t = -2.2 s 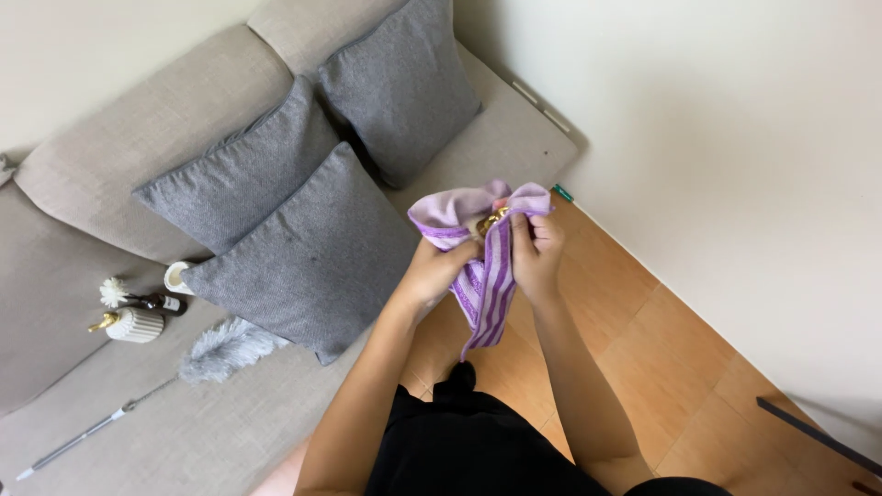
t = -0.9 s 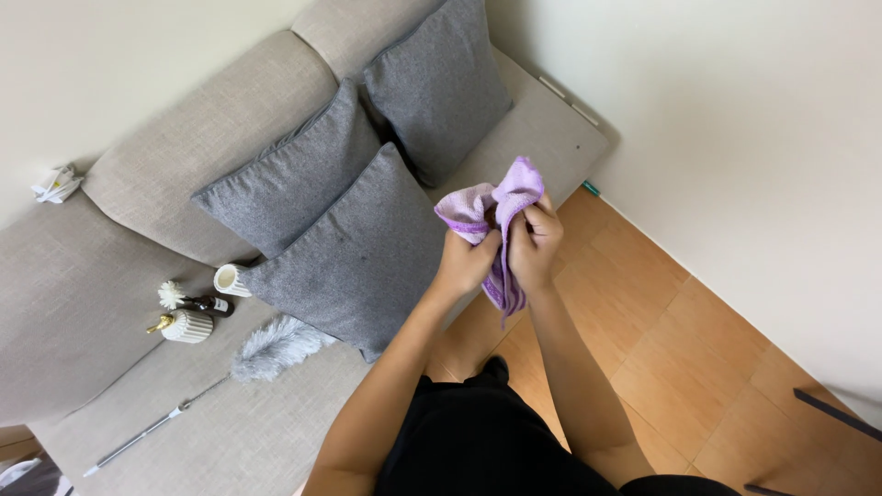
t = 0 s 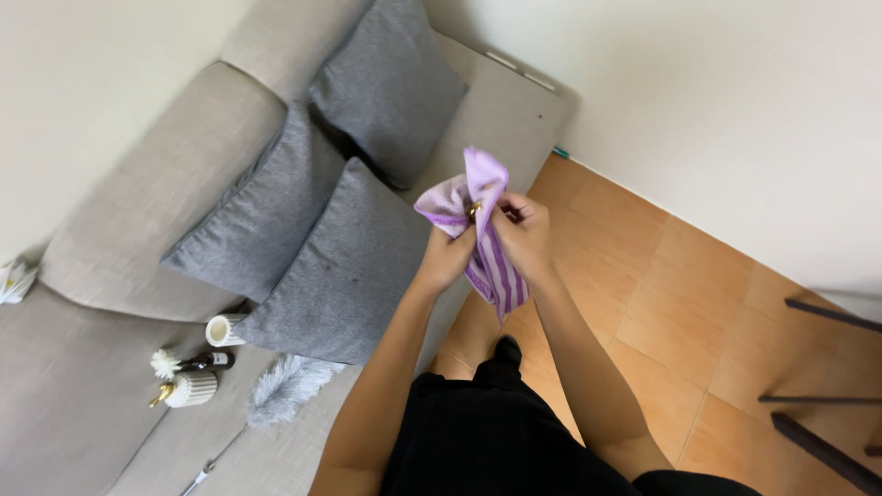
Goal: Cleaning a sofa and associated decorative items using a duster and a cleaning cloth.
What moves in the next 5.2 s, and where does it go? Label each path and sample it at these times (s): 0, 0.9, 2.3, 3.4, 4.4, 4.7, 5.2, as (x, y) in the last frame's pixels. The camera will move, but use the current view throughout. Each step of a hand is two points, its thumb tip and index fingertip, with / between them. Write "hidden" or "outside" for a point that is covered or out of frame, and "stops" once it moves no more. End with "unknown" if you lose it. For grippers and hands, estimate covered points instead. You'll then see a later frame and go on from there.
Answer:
purple striped cleaning cloth: (481, 231) (557, 223) (461, 252) (363, 301) (455, 227) (477, 246) (498, 212)
white lid with gold figurine: (474, 212) (571, 199) (466, 228) (366, 300) (472, 225) (481, 234) (508, 236)
left hand: (478, 222)/(480, 204) (563, 229)/(571, 202) (433, 252)/(450, 242) (351, 306)/(353, 297) (457, 232)/(458, 222) (466, 205)/(476, 215) (496, 208)/(503, 210)
right hand: (489, 206)/(485, 198) (569, 223)/(568, 205) (484, 212)/(472, 209) (374, 281)/(361, 273) (481, 206)/(473, 185) (486, 207)/(480, 213) (515, 208)/(509, 195)

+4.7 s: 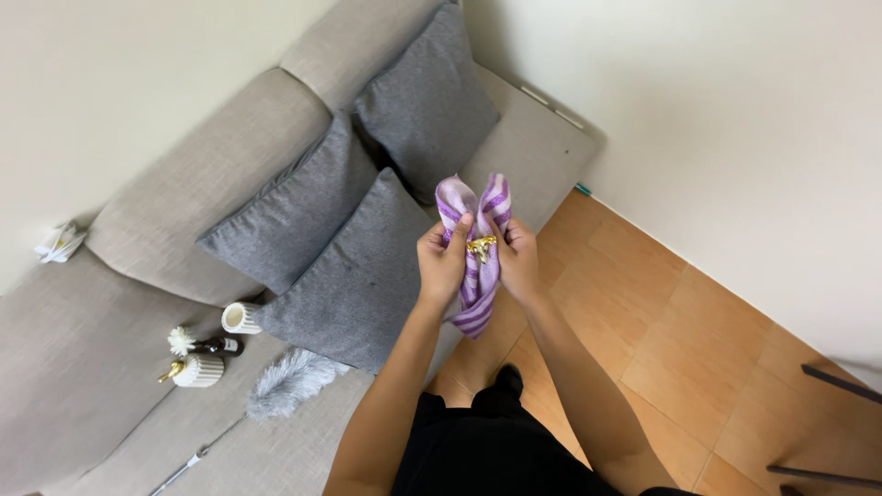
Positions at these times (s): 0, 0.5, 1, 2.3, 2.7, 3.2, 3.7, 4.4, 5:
purple striped cleaning cloth: (474, 259) (498, 229) (509, 246) (491, 244) (477, 234) (500, 254) (520, 266) (311, 361) (243, 405)
white lid with gold figurine: (480, 248) (505, 253) (514, 226) (497, 220) (470, 242) (492, 235) (513, 246) (298, 347) (241, 392)
left hand: (467, 218)/(476, 229) (495, 224)/(502, 227) (503, 233)/(501, 222) (485, 231)/(483, 218) (449, 206)/(464, 229) (458, 214)/(479, 222) (497, 246)/(505, 243) (267, 353)/(286, 344) (224, 388)/(241, 395)
right hand: (489, 224)/(483, 229) (516, 228)/(512, 215) (521, 223)/(522, 206) (496, 215)/(491, 206) (480, 221)/(473, 220) (510, 241)/(500, 226) (524, 244)/(514, 233) (322, 340)/(315, 340) (238, 400)/(237, 371)

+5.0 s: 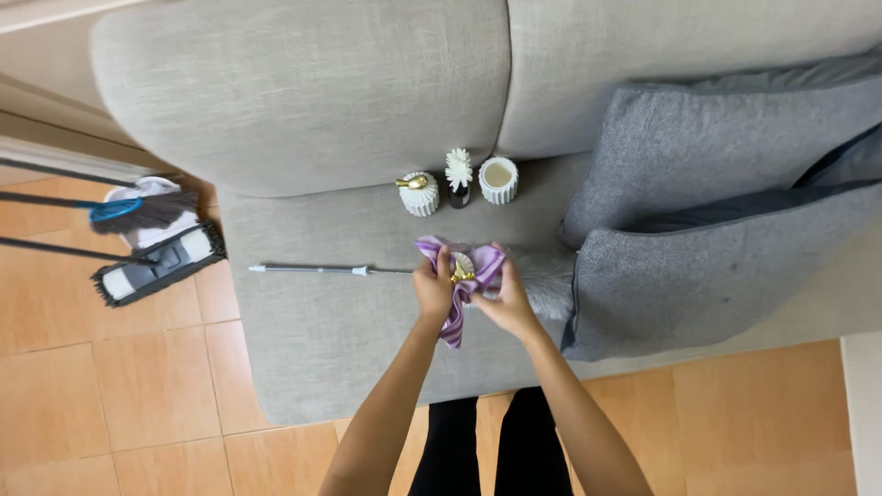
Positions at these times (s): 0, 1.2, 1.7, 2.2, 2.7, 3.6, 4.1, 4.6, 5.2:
purple striped cleaning cloth: (459, 284) (449, 247) (442, 230) outside outside outside outside outside outside
white ribbed ceramic jar: (498, 180) (511, 180) (529, 256) outside outside outside outside outside outside
left hand: (444, 249)/(448, 263) (443, 242)/(448, 255) (476, 286)/(466, 240) outside/(869, 445) outside outside outside outside outside
right hand: (470, 283)/(484, 252) (514, 186)/(524, 187) (534, 262)/(537, 251) (838, 453)/(810, 434) outside outside outside outside outside

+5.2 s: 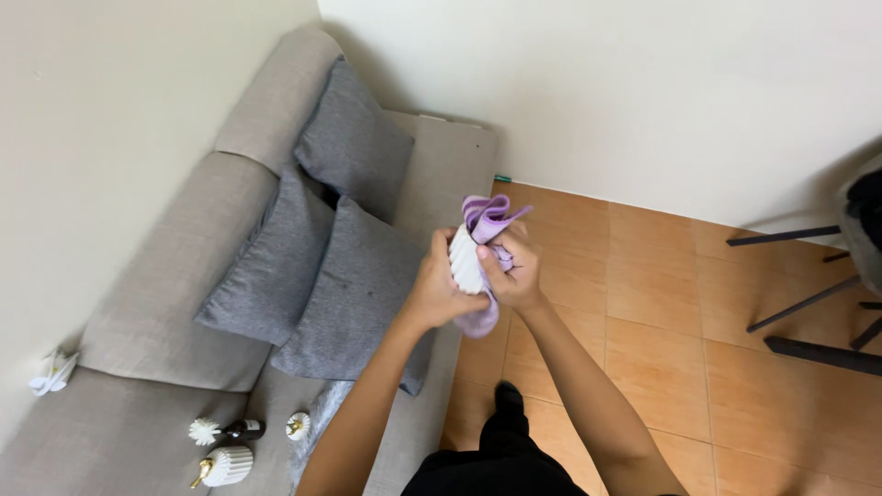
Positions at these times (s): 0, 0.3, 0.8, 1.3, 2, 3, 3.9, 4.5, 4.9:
purple striped cleaning cloth: (488, 237) (523, 227) (517, 217) (538, 218) (537, 206) (488, 322) (422, 308) (331, 386) (310, 391)
white ribbed ceramic jar: (469, 262) (516, 264) (521, 229) (547, 215) (525, 183) (464, 235) (380, 337) (224, 445) outside
left hand: (488, 295)/(459, 233) (521, 295)/(504, 229) (547, 270)/(513, 214) (536, 270)/(534, 205) (522, 224)/(463, 191) (475, 268)/(424, 236) (415, 345)/(361, 346) (315, 427)/(259, 432) (250, 480)/(204, 484)
right hand: (480, 246)/(479, 236) (541, 241)/(534, 230) (507, 228)/(522, 239) (548, 200)/(547, 215) (546, 163)/(512, 167) (445, 253)/(432, 268) (380, 331)/(363, 329) (294, 416)/(283, 405) (287, 407)/(302, 390)

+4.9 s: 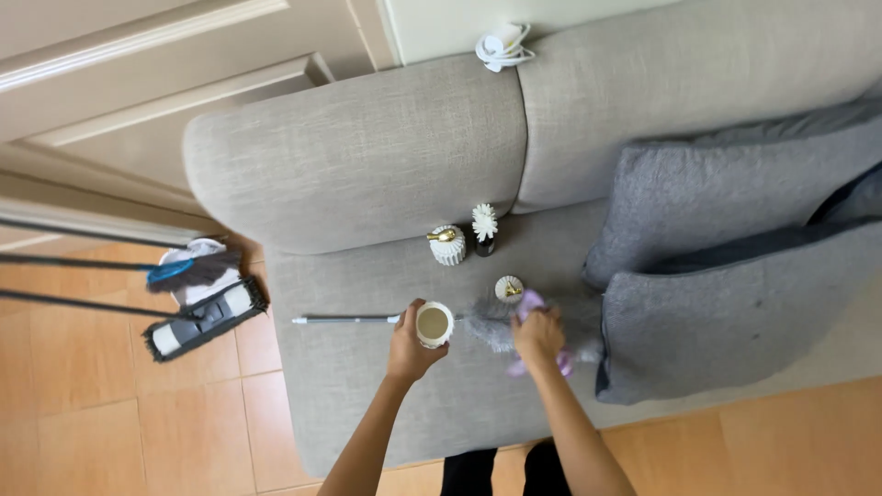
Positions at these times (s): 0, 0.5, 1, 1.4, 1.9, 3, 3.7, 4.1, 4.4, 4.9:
purple striped cleaning cloth: (537, 331) (528, 335) (546, 286) (564, 271) (555, 326) (520, 332) (517, 337) (780, 345) outside outside
white lid with gold figurine: (509, 289) (516, 283) (525, 264) (540, 257) (534, 240) (530, 232) stops
white ribbed ceramic jar: (431, 325) (464, 289) (514, 273) (534, 264) (532, 245) (524, 242) stops
white lid with gold bird: (444, 238) (444, 238) (444, 238) (444, 238) (444, 238) (444, 238) (454, 248) (672, 349) outside outside
left hand: (448, 345)/(423, 301) (474, 316)/(455, 275) (516, 304)/(507, 255) (534, 290)/(526, 244) (539, 265)/(511, 232) (477, 262)/(432, 249) (445, 255)/(442, 246) (648, 352)/(652, 332) outside outside
right hand: (510, 316)/(530, 318) (520, 290)/(528, 282) (533, 287)/(538, 274) (543, 277)/(548, 262) (555, 311)/(563, 298) (521, 319)/(524, 312) (519, 327)/(525, 316) (767, 407)/(799, 370) outside outside

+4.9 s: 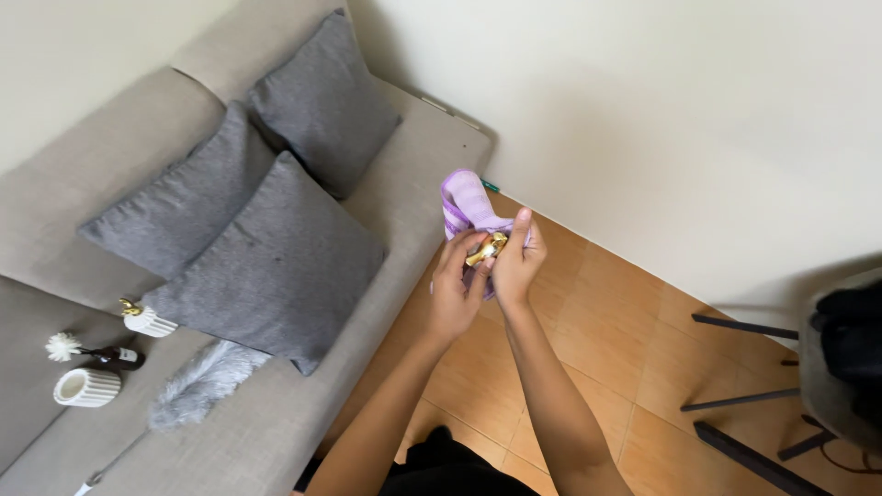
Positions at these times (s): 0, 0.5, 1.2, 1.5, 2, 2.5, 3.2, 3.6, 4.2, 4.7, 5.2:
purple striped cleaning cloth: (470, 215) (494, 213) (500, 256) (479, 202) (437, 214) (394, 307) (395, 306) (356, 226) (364, 236) (359, 277) (339, 260)
white lid with gold bird: (488, 249) (481, 241) (467, 205) (447, 219) (398, 197) (372, 201) (353, 209) (340, 231) (316, 232) (324, 232) (286, 231)
left hand: (489, 259)/(483, 234) (482, 253)/(491, 223) (467, 225)/(475, 200) (460, 233)/(465, 214) (403, 206)/(425, 203) (393, 214)/(391, 197) (376, 216)/(376, 201) (355, 224)/(373, 242) (315, 225)/(339, 231) (351, 245)/(352, 245) (291, 225)/(308, 227)
right hand: (526, 214)/(503, 232) (503, 232)/(497, 211) (564, 237)/(546, 227) (458, 224)/(468, 205) (417, 218)/(430, 200) (419, 215)/(405, 220) (407, 223)/(395, 225) (375, 207)/(359, 195) (391, 197)/(374, 205) (349, 217)/(361, 228) (356, 212)/(339, 218)

